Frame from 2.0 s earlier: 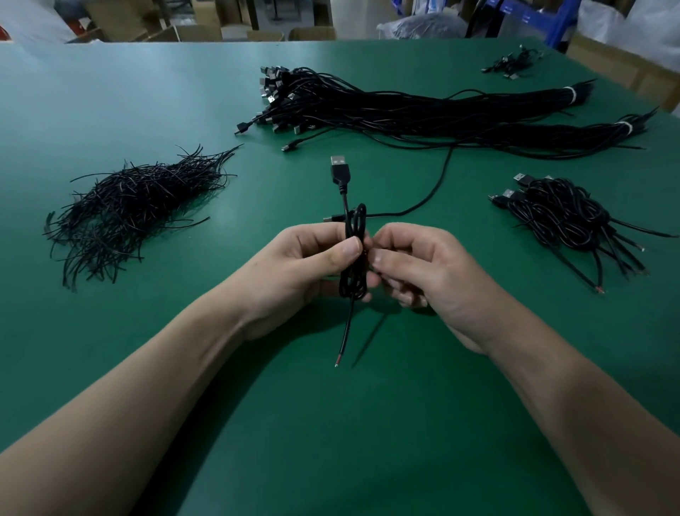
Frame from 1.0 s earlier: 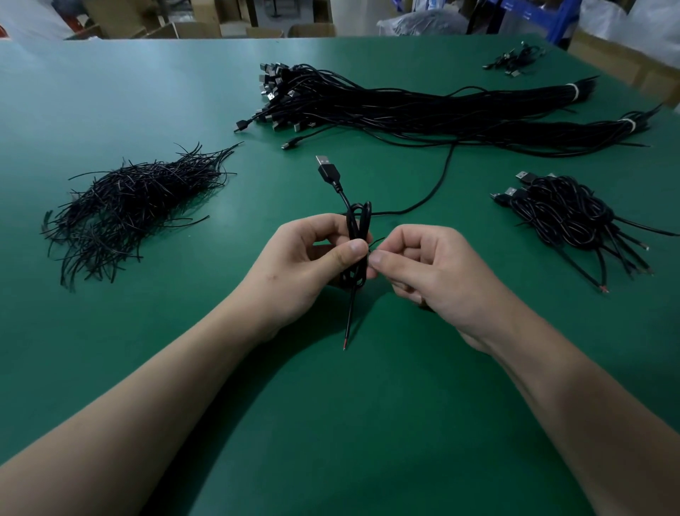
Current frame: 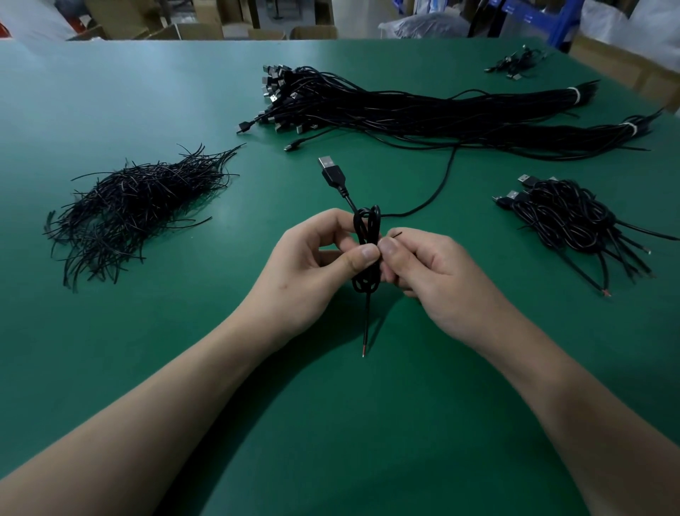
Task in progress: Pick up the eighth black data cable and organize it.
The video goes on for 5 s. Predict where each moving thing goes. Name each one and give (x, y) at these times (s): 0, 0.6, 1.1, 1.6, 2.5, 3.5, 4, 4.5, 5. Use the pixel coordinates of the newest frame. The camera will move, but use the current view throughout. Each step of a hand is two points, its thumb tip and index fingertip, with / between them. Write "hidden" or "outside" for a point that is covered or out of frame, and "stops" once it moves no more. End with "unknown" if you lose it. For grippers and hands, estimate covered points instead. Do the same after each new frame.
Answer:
black USB data cable: (367, 249) (365, 244) (364, 231) (374, 230) (391, 244) (392, 243) (401, 241) (379, 248) (396, 248)
black twist tie: (389, 240) (374, 254) (377, 242) (387, 233) (400, 244) (403, 242) hidden hidden hidden
left hand: (378, 247)/(377, 245) (370, 246)/(375, 241) (363, 234)/(367, 221) (374, 235)/(377, 227) (362, 239)/(378, 198) (388, 246)/(390, 254) (380, 271)/(406, 233) (374, 239)/(369, 248) (384, 251)/(402, 223)
right hand: (383, 241)/(392, 282) (373, 260)/(392, 288) (387, 219)/(380, 274) (395, 212)/(388, 270) (400, 216)/(415, 270) (410, 204)/(404, 263) (419, 203)/(446, 259) (394, 220)/(394, 276) (412, 208)/(417, 267)

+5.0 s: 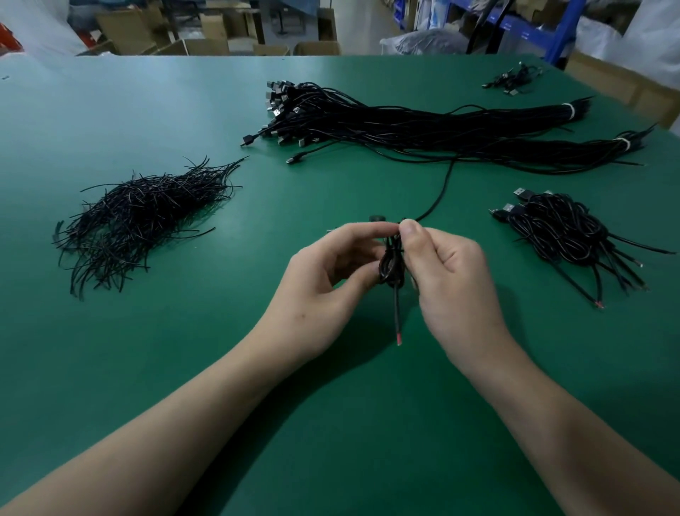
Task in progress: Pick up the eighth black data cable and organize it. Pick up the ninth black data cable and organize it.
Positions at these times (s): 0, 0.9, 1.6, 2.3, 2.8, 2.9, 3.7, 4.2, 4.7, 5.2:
black USB data cable: (393, 260) (395, 262) (396, 274) (390, 259) (387, 252) (388, 263) (385, 249) (383, 281) (372, 222) (570, 222)
left hand: (381, 263)/(399, 236) (390, 272)/(395, 236) (385, 259)/(380, 262) (376, 252)/(366, 230) (385, 252)/(386, 267) (384, 245)/(371, 276) (402, 264)/(388, 261) (393, 252)/(405, 282) (368, 212)/(377, 243) (364, 225)/(353, 215)
right hand: (408, 221)/(414, 278) (410, 219)/(432, 275) (398, 224)/(424, 281) (409, 222)/(426, 273) (404, 227)/(396, 271) (404, 223)/(416, 273) (402, 223)/(397, 277) (402, 227)/(412, 272) (368, 237)/(374, 252) (577, 223)/(601, 220)

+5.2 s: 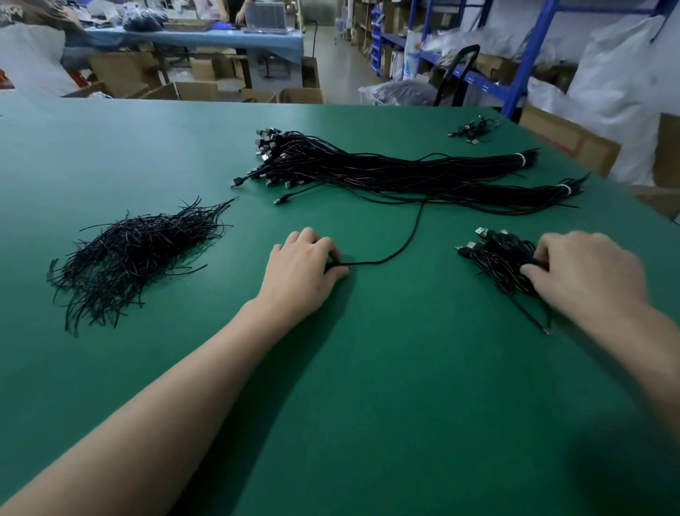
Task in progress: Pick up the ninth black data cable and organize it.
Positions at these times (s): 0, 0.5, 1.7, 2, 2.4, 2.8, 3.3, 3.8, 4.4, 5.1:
black USB data cable: (409, 240) (375, 214) (413, 254) (424, 225) (421, 231) (359, 210) (371, 146) (343, 139) (347, 213) (353, 157)
left hand: (344, 264)/(334, 255) (317, 230)/(321, 248) (365, 299)/(345, 288) (387, 256)/(377, 254) (367, 254)/(366, 258) (309, 218)/(315, 232) (340, 144)/(351, 153) (319, 127)/(329, 134) (339, 199)/(362, 207) (326, 155)/(345, 160)
right hand: (526, 262)/(544, 259) (401, 241)/(412, 250) (475, 202)/(463, 206) (488, 200)/(491, 208) (487, 216)/(485, 232) (481, 204)/(493, 195) (332, 205)/(311, 229) (321, 212)/(301, 239) (365, 170)/(364, 187) (371, 159)/(370, 185)

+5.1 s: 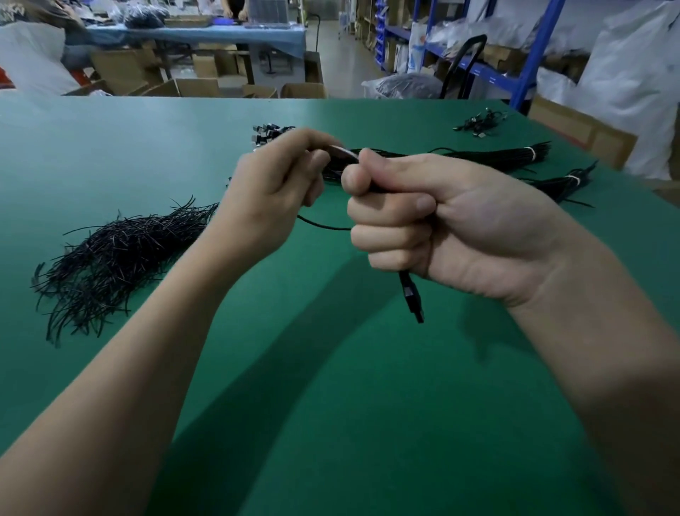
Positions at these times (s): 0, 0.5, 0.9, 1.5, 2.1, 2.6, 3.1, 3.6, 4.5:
black USB data cable: (345, 155) (409, 196) (398, 198) (404, 196) (413, 194) (441, 181) (394, 216) (384, 209) (373, 201)
left hand: (318, 153)/(339, 158) (390, 228)/(379, 267) (380, 214)/(379, 230) (380, 167)/(375, 147) (383, 200)/(384, 232) (409, 216)/(408, 242) (387, 189)/(361, 198) (357, 165)/(368, 189) (372, 208)/(358, 224)
right hand: (363, 157)/(360, 188) (396, 141)/(362, 161) (393, 156)/(373, 188) (390, 172)/(395, 235) (419, 104)/(384, 125) (454, 116)/(411, 123) (371, 173)/(365, 230) (382, 161)/(372, 184) (369, 188)/(378, 225)

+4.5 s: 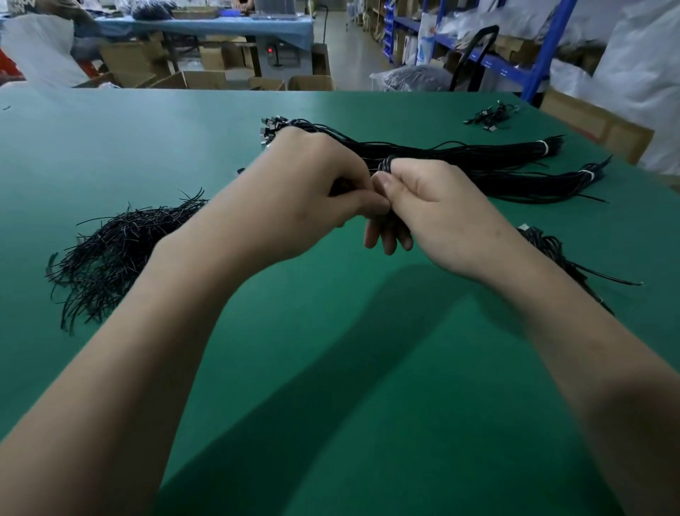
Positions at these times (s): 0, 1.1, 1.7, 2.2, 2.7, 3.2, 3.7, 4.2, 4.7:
black USB data cable: (385, 191) (370, 252) (380, 312) (360, 331) (364, 332) (370, 314) (341, 260) (391, 295) (409, 289)
left hand: (384, 198)/(369, 215) (365, 243)/(362, 236) (378, 309)/(381, 303) (354, 327)/(348, 335) (356, 325)/(365, 342) (354, 305)/(359, 325) (323, 265)/(331, 276) (375, 313)/(373, 312) (352, 283)/(360, 277)
right hand: (381, 179)/(389, 217) (366, 264)/(361, 289) (379, 319)/(374, 347) (359, 318)/(361, 325) (363, 311)/(364, 314) (360, 298)/(365, 284) (379, 265)/(352, 294) (389, 263)/(362, 282) (388, 259)/(389, 296)

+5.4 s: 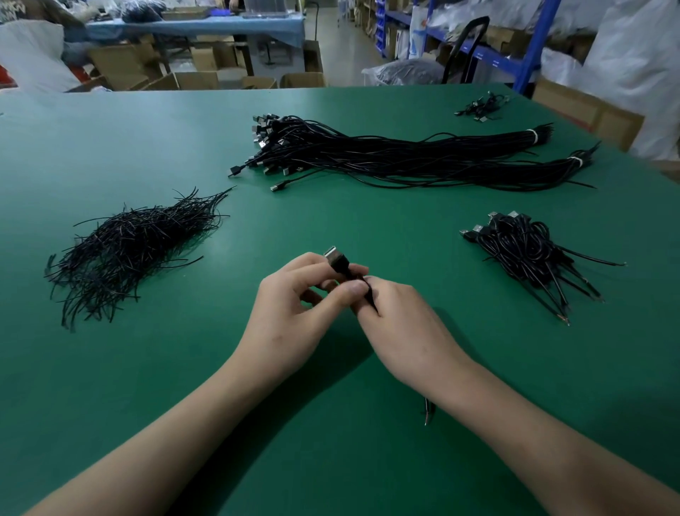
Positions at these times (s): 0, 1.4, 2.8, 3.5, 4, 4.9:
black USB data cable: (368, 295) (359, 302) (356, 277) (344, 290) (345, 285) (378, 265)
left hand: (355, 280)/(364, 281) (363, 291)/(366, 284) (342, 258)/(345, 288) (341, 264)/(353, 286) (340, 260)/(355, 276) (178, 255)/(182, 256)
right hand: (349, 284)/(348, 307) (342, 305)/(339, 274) (344, 278)/(357, 308) (335, 295)/(337, 318) (345, 281)/(350, 304) (384, 264)/(380, 288)

